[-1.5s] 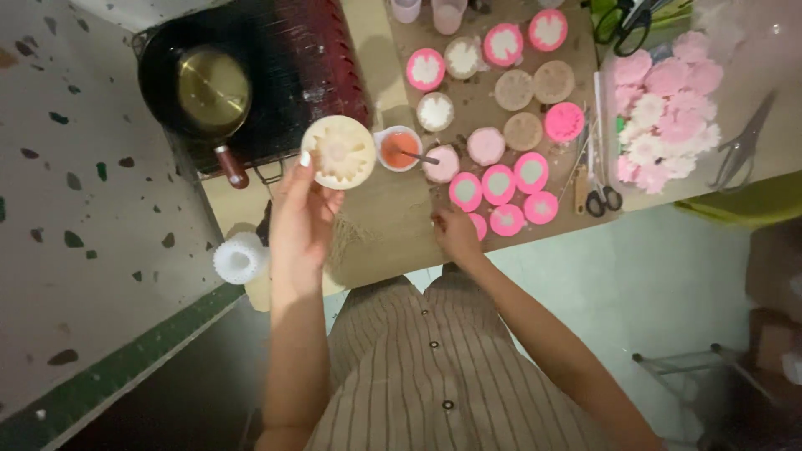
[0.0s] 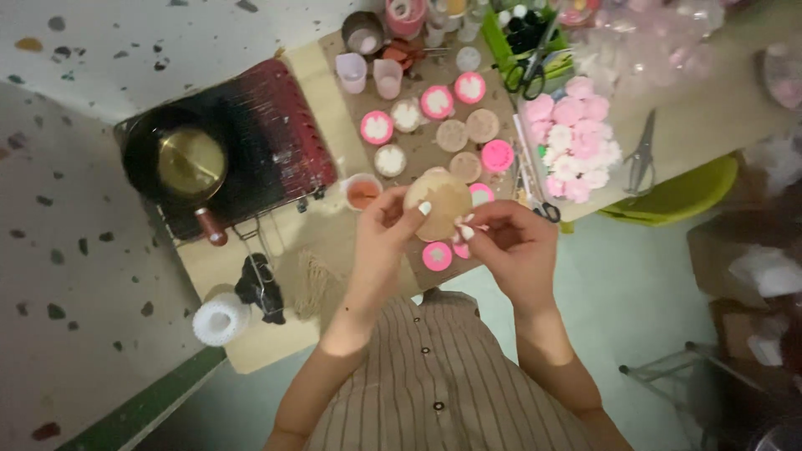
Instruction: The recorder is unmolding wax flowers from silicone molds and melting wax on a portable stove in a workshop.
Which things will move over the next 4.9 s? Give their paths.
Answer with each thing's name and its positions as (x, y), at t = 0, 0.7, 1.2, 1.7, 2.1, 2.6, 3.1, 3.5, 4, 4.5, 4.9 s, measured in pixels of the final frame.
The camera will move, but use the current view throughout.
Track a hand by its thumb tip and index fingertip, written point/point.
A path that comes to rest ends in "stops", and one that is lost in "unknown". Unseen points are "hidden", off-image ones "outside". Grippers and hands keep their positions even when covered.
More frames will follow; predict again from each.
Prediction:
round beige silicone flower mold: (437, 205) (479, 207) (482, 209) (494, 211) (499, 211) (506, 212) (502, 213) (508, 225) (517, 226) (517, 222) (509, 216)
left hand: (418, 206)/(421, 191) (475, 218)/(472, 191) (480, 217)/(474, 187) (481, 218)/(474, 192) (485, 222)/(487, 195) (492, 227)/(496, 195) (480, 222)/(495, 191) (495, 234)/(494, 194) (497, 230)/(503, 195) (491, 228)/(482, 179) (500, 242)/(482, 190)
right hand: (471, 230)/(472, 220) (498, 224)/(500, 213) (494, 230)/(501, 221) (501, 234)/(509, 220) (508, 228)/(517, 212) (507, 226)/(510, 217) (512, 220)/(511, 213) (504, 229)/(502, 221) (509, 227)/(502, 205) (508, 226)/(508, 213) (513, 231)/(519, 219)

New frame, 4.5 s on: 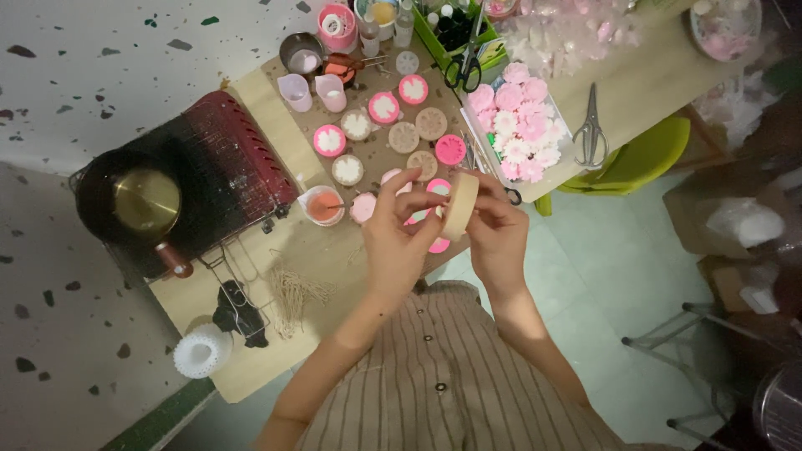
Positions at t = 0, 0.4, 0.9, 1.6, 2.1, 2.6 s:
round beige silicone flower mold: (460, 205) (452, 201) (447, 195) (418, 213) (375, 145) (373, 140)
left hand: (435, 215)/(418, 170) (448, 227)/(423, 181) (432, 207)/(419, 181) (398, 226)/(400, 218) (343, 262)/(359, 249) (341, 270)/(350, 257)
right hand: (455, 211)/(451, 198) (459, 215)/(461, 202) (456, 210)/(453, 200) (433, 214)/(434, 200) (384, 136)/(374, 128) (381, 130)/(373, 120)

